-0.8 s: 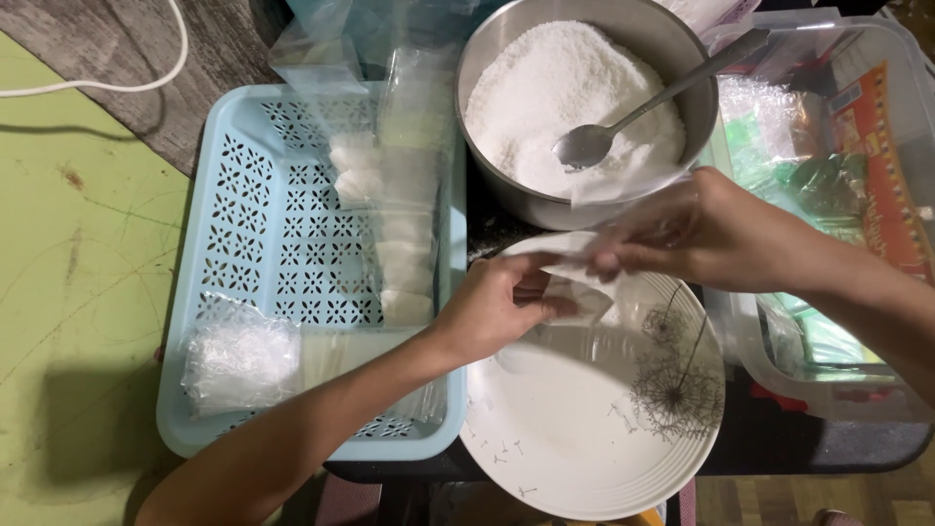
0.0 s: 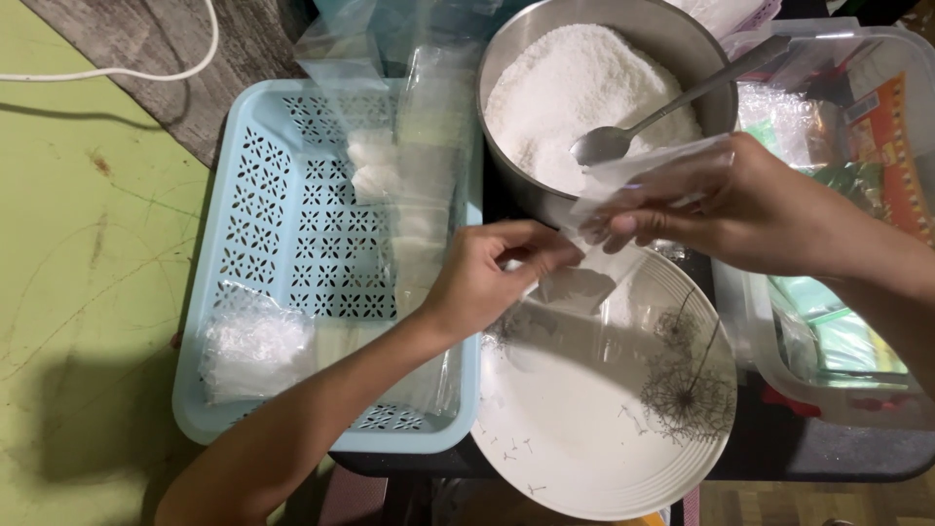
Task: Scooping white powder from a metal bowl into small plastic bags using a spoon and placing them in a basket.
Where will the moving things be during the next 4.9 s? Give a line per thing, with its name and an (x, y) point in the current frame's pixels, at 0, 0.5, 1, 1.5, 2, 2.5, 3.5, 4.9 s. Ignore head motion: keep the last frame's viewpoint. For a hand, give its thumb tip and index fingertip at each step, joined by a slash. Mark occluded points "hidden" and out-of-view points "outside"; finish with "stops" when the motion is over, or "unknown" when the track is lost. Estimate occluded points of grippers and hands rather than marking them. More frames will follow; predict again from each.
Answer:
small plastic bag with white powder: (614, 237) (469, 191) (376, 176) stops
empty clear plastic bag: (587, 336) (587, 336) (587, 336) (587, 336) (587, 336) (587, 336) (560, 311) (550, 321)
left hand: (567, 259)/(578, 246) (301, 114)/(314, 80) (230, 107)/(249, 77) (323, 114)/(357, 101) (548, 266)/(565, 225) (563, 291)/(589, 265) (581, 315)/(570, 273) (589, 303)/(580, 295)
right hand: (622, 243)/(590, 221) (452, 156)/(442, 168) (363, 144)/(351, 173) (384, 91)/(388, 95) (568, 312)/(571, 315) (599, 320)/(607, 279) (599, 307)/(586, 293) (665, 182)/(685, 129)

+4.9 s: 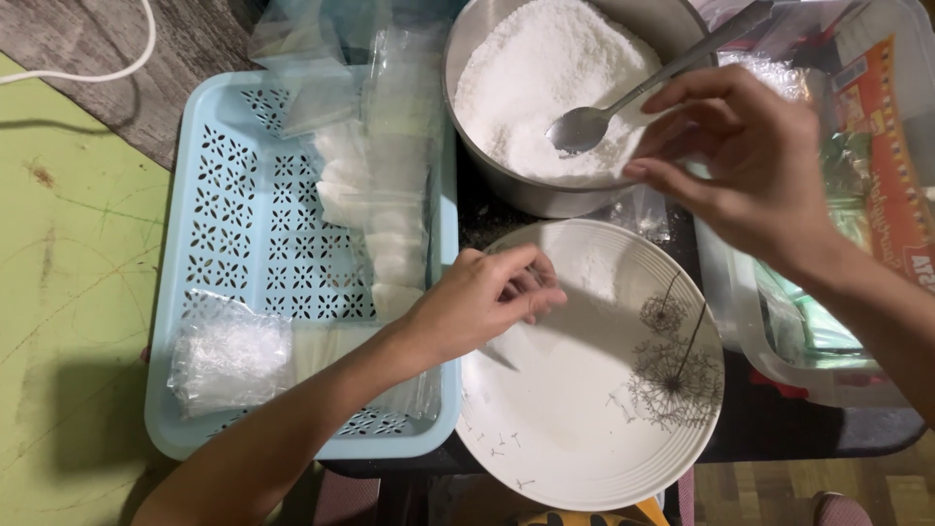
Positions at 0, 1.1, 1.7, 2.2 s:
left hand: (561, 302)/(554, 293) (565, 291)/(558, 232) (559, 275)/(563, 235) (562, 285)/(556, 246)
right hand: (633, 172)/(651, 115) (567, 235)/(543, 172) (572, 249)/(529, 187) (577, 260)/(544, 179)

